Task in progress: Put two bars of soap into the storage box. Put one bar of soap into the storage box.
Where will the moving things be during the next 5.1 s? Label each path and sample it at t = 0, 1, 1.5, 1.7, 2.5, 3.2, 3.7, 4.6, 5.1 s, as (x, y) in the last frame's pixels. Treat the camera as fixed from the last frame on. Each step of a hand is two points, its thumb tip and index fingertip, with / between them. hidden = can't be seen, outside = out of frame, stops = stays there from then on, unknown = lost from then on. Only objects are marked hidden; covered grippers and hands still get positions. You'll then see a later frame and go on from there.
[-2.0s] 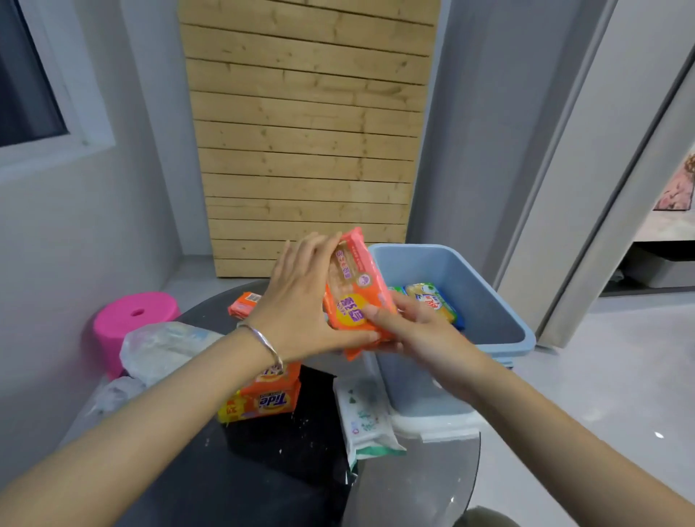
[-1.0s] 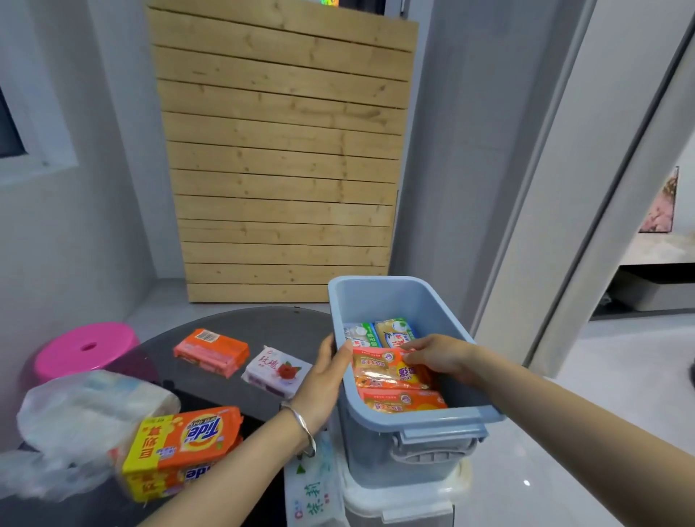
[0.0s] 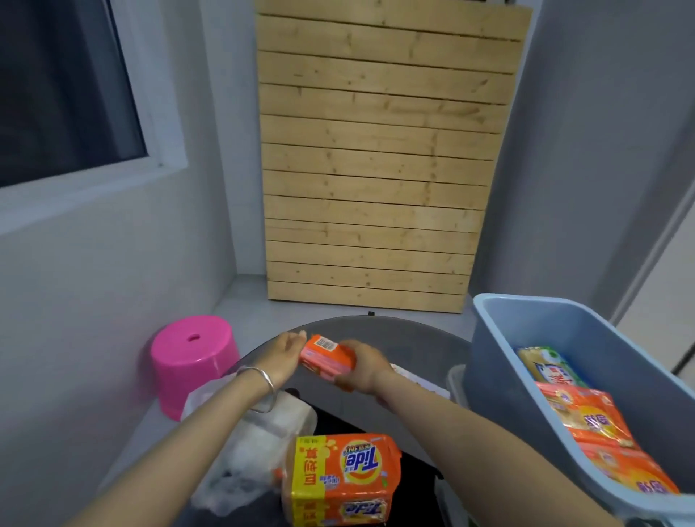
orange wrapped soap bar: (327, 358) (562, 345) (541, 366) (563, 376) stops
white soap bar with red rose print: (421, 382) (421, 382) (421, 382) (421, 382) (401, 389) (676, 353) (678, 438) (645, 432) (652, 440)
left hand: (305, 331)/(307, 342) (542, 347)/(506, 305) (529, 352)/(472, 320) (445, 335)/(417, 324) (381, 365)/(382, 383) (585, 354)/(572, 357) (581, 383)/(560, 406) (583, 378)/(567, 407) (541, 404)/(539, 364)
right hand: (330, 379)/(340, 345) (581, 328)/(573, 341) (558, 365)/(560, 370) (544, 300)/(531, 290) (418, 361)/(404, 373) (645, 309)/(662, 312) (611, 397)/(623, 385) (634, 411)/(636, 430) (662, 376)/(608, 390)

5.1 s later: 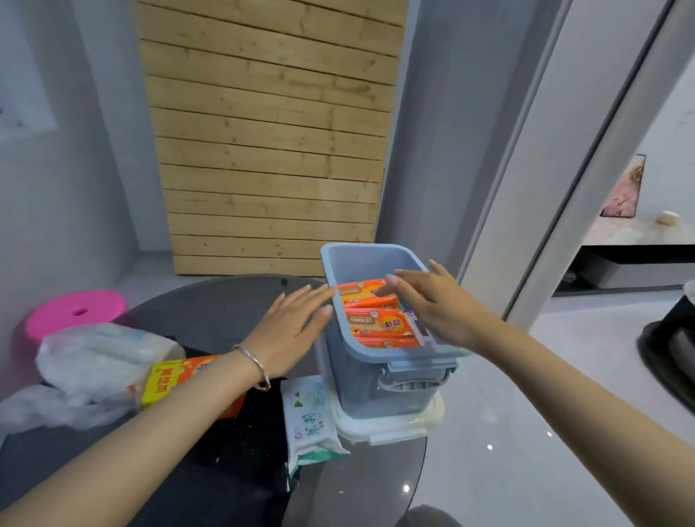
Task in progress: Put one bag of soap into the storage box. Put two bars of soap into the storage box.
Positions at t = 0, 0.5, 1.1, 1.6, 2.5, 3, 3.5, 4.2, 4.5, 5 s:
translucent plastic bag of soap: (100, 367) (100, 367) (96, 367) (74, 251) (369, 273) (366, 278) (376, 260) stops
orange and yellow Tide soap twin pack: (185, 382) (185, 382) (185, 382) (185, 382) (185, 382) (185, 382) (185, 382) (220, 294) (371, 255) (388, 298)
left hand: (328, 307)/(339, 284) (101, 352)/(91, 324) (84, 350)/(71, 343) (57, 225)/(27, 216) (366, 275)/(332, 242) (353, 265)/(355, 249) (226, 310)/(221, 288) (200, 319)/(192, 270) (365, 267)/(341, 234) (377, 304)/(360, 270)
right hand: (387, 275)/(372, 293) (136, 385)/(163, 338) (95, 388)/(131, 316) (90, 277)/(108, 208) (383, 289)/(370, 245) (374, 298)/(365, 253) (276, 297)/(267, 272) (243, 317)/(251, 261) (383, 270)/(378, 229) (396, 309)/(392, 275)

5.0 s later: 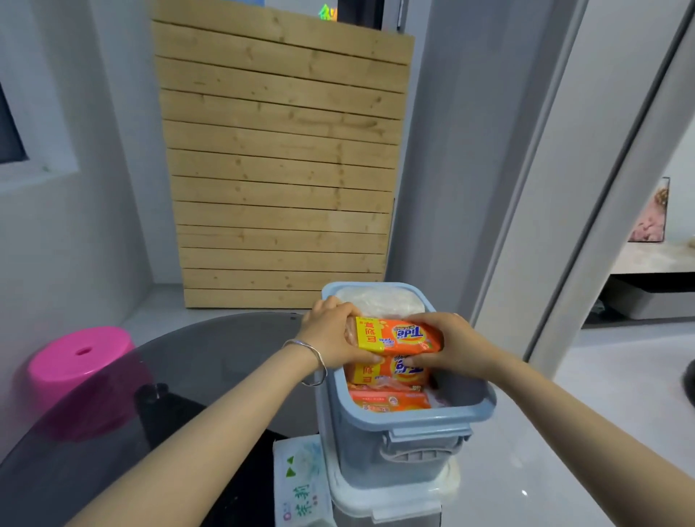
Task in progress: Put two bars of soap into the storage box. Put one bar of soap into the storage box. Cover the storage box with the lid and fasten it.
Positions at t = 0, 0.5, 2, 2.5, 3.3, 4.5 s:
white and green wrapped soap bar: (302, 485) (307, 491) (385, 401) (175, 447) stops
blue plastic storage box: (402, 386) (402, 386) (397, 388) (401, 385) (264, 392) (208, 467)
white box lid with grey handle: (393, 498) (393, 498) (393, 498) (393, 498) (393, 498) (375, 428)
left hand: (381, 355)/(363, 315) outside/(290, 410) (366, 337)/(347, 323) (368, 332)/(354, 318) (223, 324)/(229, 307) (293, 352)/(288, 321)
right hand: (402, 361)/(398, 321) (354, 408)/(362, 361) (395, 388)/(392, 363) (439, 338)/(414, 348) (305, 352)/(301, 329) (410, 426)/(410, 431)

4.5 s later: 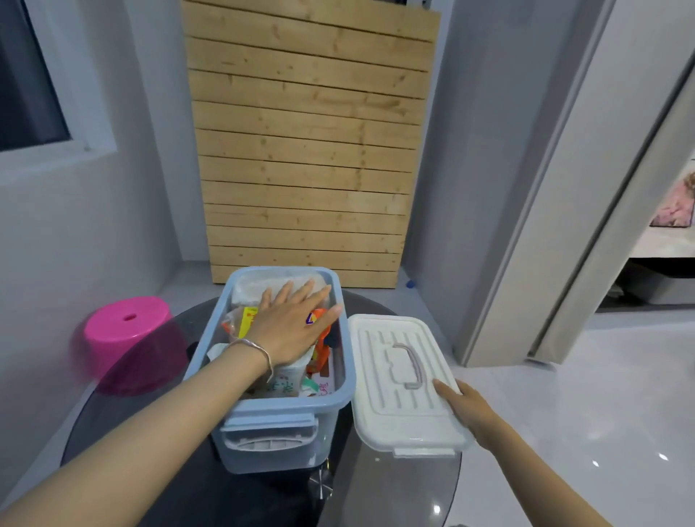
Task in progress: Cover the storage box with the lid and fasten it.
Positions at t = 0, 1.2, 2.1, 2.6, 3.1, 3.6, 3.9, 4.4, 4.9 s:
blue plastic storage box: (276, 367) (276, 367) (276, 367) (276, 367) (270, 403) (289, 391) (290, 399) (288, 383) (273, 372)
white box lid with grey handle: (404, 380) (280, 330) (278, 332) (276, 334) (277, 329) (300, 329) (302, 335) (303, 321) (304, 317)
left hand: (339, 308)/(329, 284) (254, 300)/(254, 301) (291, 311)/(281, 280) (288, 309)/(284, 282) (244, 292)/(240, 307) (284, 342)/(290, 347) (257, 334)/(239, 338) (211, 320)/(209, 330) (210, 306)/(212, 318)
right hand: (434, 382)/(433, 388) (323, 318)/(328, 306) (274, 437)/(255, 378) (261, 433)/(268, 380) (265, 420)/(264, 382) (415, 349)/(406, 329) (368, 333)/(415, 319) (376, 322)/(380, 313) (198, 280)/(212, 268)

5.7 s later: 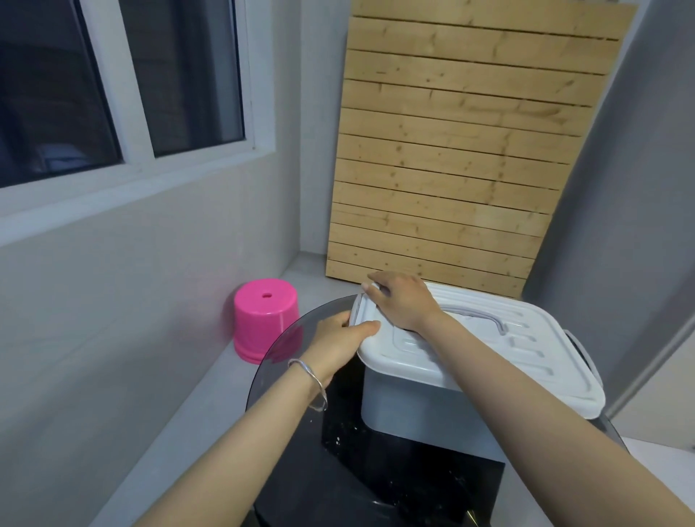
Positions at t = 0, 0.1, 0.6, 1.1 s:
white box lid with grey handle: (476, 342) (476, 343) (478, 336) (457, 322)
left hand: (377, 324)/(377, 319) (375, 323)/(377, 321) (386, 317)/(370, 292) (454, 333)/(432, 306)
right hand: (366, 282)/(369, 279) (366, 283)/(368, 278) (396, 281)/(388, 275) (520, 343)/(509, 331)

